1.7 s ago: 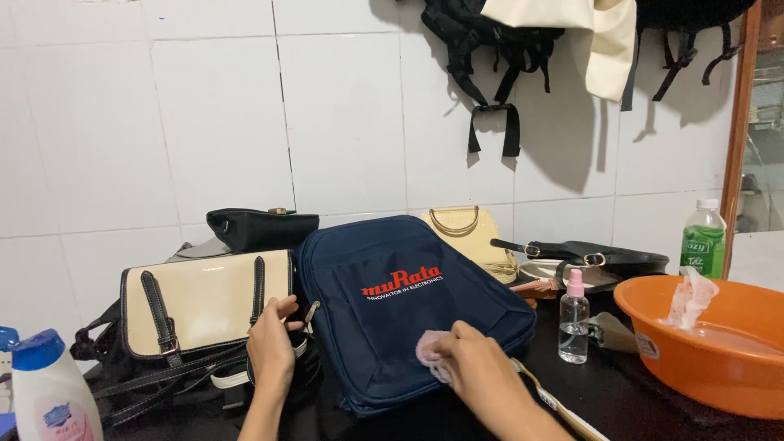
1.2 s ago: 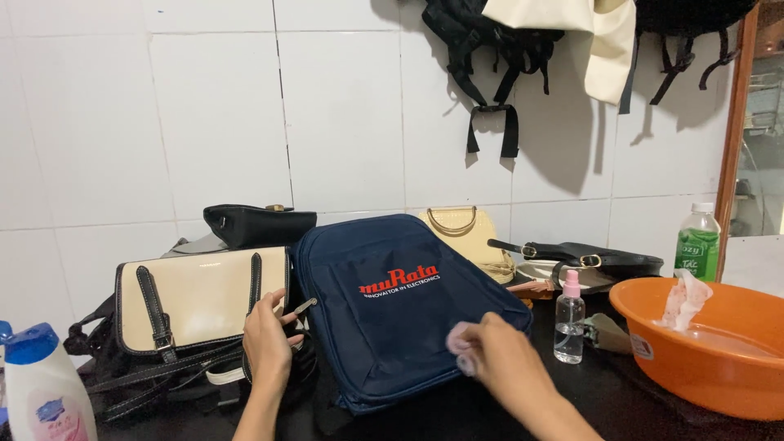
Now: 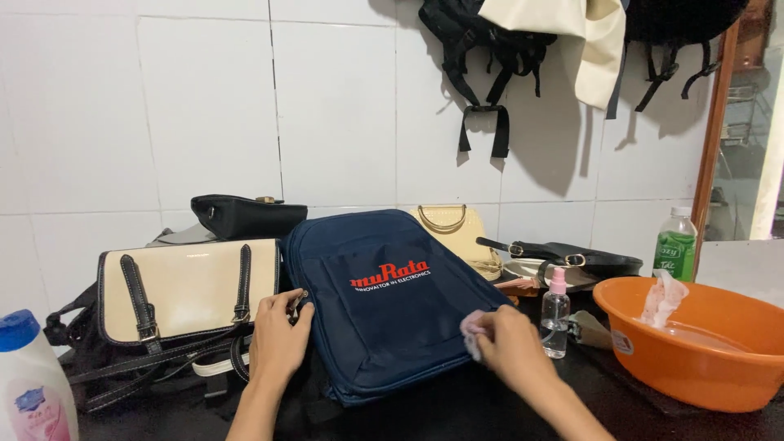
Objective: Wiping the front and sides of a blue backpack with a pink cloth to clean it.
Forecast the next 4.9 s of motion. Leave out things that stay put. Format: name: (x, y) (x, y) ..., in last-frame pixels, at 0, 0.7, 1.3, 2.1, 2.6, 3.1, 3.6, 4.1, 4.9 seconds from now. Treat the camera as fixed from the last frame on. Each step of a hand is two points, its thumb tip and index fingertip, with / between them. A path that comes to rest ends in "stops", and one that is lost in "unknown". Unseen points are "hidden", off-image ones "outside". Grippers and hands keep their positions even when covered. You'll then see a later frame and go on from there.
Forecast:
pink cloth: (474, 332) (372, 376) (498, 314) (423, 359) (374, 353) (349, 310) (338, 294) (328, 272) (326, 294)
left hand: (308, 305)/(302, 292) (311, 310)/(303, 295) (314, 307)/(305, 292) (315, 308)/(305, 293) (314, 307)/(307, 292) (313, 306)/(307, 289) (313, 307)/(306, 292) (314, 306)/(310, 294) (291, 289)/(305, 293)
right hand: (481, 335)/(474, 340) (371, 379)/(367, 380) (504, 319)/(495, 320) (425, 360)/(416, 356) (383, 356)/(369, 348) (350, 313)/(343, 308) (341, 296)/(333, 292) (330, 271)/(323, 269) (338, 302)/(326, 291)

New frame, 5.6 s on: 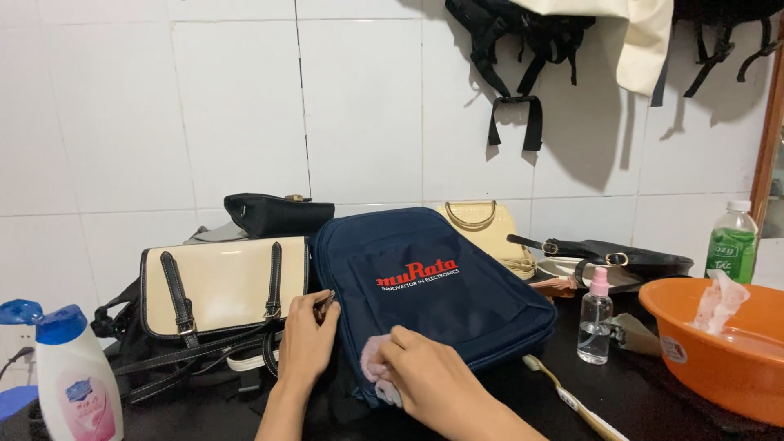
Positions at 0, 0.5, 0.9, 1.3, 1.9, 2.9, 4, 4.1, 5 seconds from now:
pink cloth: (379, 366) (481, 340) (522, 312) (486, 338) (413, 366) (394, 346) (407, 343) (407, 346) (398, 335)
right hand: (391, 372)/(392, 373) (494, 357)/(483, 346) (545, 324)/(535, 321) (498, 353)/(491, 349) (433, 382)/(423, 377) (416, 359)/(406, 357) (439, 349)/(419, 356) (435, 354)/(416, 358) (433, 342)/(419, 351)

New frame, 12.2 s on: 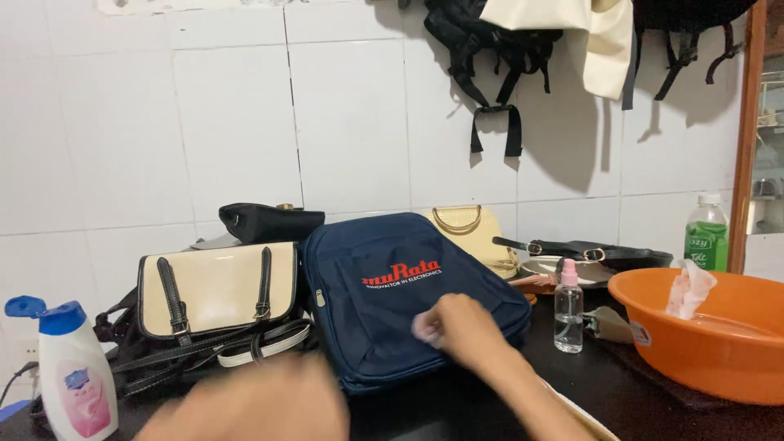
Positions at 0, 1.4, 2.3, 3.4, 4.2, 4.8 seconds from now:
pink cloth: (426, 327) (405, 312) (410, 312) (402, 316) (402, 321) (433, 350)
cream toothbrush: (572, 407) (572, 407) (588, 367) (623, 385) stops
left hand: (279, 394)/(297, 432) (323, 317)/(319, 324) (314, 318)/(312, 325) (319, 324)/(318, 323) stops
right hand: (450, 339)/(444, 336) (413, 323)/(404, 312) (562, 360)/(568, 349) (404, 317)/(421, 323) (408, 321)/(423, 325) (432, 356)/(435, 351)

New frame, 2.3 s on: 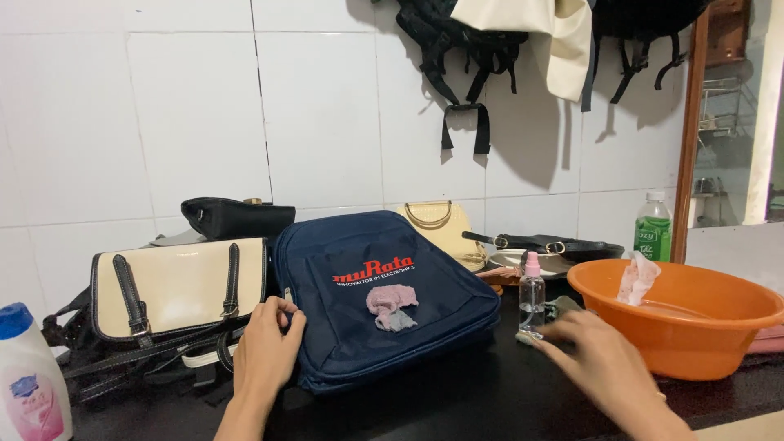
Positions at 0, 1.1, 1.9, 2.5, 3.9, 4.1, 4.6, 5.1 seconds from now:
pink cloth: (392, 306) (383, 311) (383, 316) (414, 342) (450, 326) (475, 315) (469, 319) (444, 334)
cream toothbrush: (557, 353) (587, 369) stops
left hand: (297, 314)/(295, 321) (301, 320)/(300, 319) (300, 318)/(298, 318) (300, 322)/(299, 319) (299, 316)/(298, 317) (298, 316)/(298, 317) (298, 315)/(298, 317) (348, 338)/(342, 332)
right hand: (534, 348)/(538, 337) (384, 312)/(401, 318) (388, 316)/(403, 319) (413, 348)/(417, 343) (449, 335)/(454, 325) (475, 324)/(484, 319) (467, 326)/(475, 328) (443, 343)/(451, 339)

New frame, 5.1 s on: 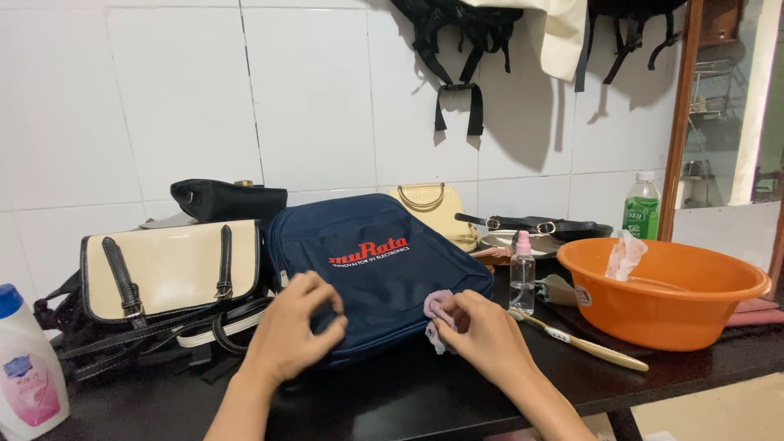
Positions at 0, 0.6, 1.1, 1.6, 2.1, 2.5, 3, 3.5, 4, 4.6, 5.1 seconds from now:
navy blue muRata backpack: (374, 277) (374, 277) (374, 277) (374, 277) (366, 281) (362, 278) (364, 222) (363, 217) (344, 203) (346, 212) (337, 210)
pink cloth: (439, 316) (440, 311) (391, 325) (453, 311) (443, 323) (443, 338) (467, 286) (478, 102) (426, 64) (381, 84) (395, 79)
left hand: (343, 321)/(337, 316) (353, 335)/(350, 328) (349, 332)/(347, 337) (269, 282)/(270, 282) (286, 289)/(268, 290) (272, 280)/(262, 265) (258, 257)/(243, 238) (264, 279)/(245, 255) (233, 16)/(246, 34) (229, 34)/(248, 48) (227, 30)/(245, 48)
right hand: (437, 325)/(445, 321) (439, 320)/(441, 314) (396, 350)/(392, 336) (452, 322)/(451, 313) (442, 334)/(448, 329) (437, 339)/(443, 342) (464, 290)/(466, 282) (474, 108)/(480, 96) (425, 67)/(434, 52) (380, 101)/(378, 81) (396, 80)/(399, 70)

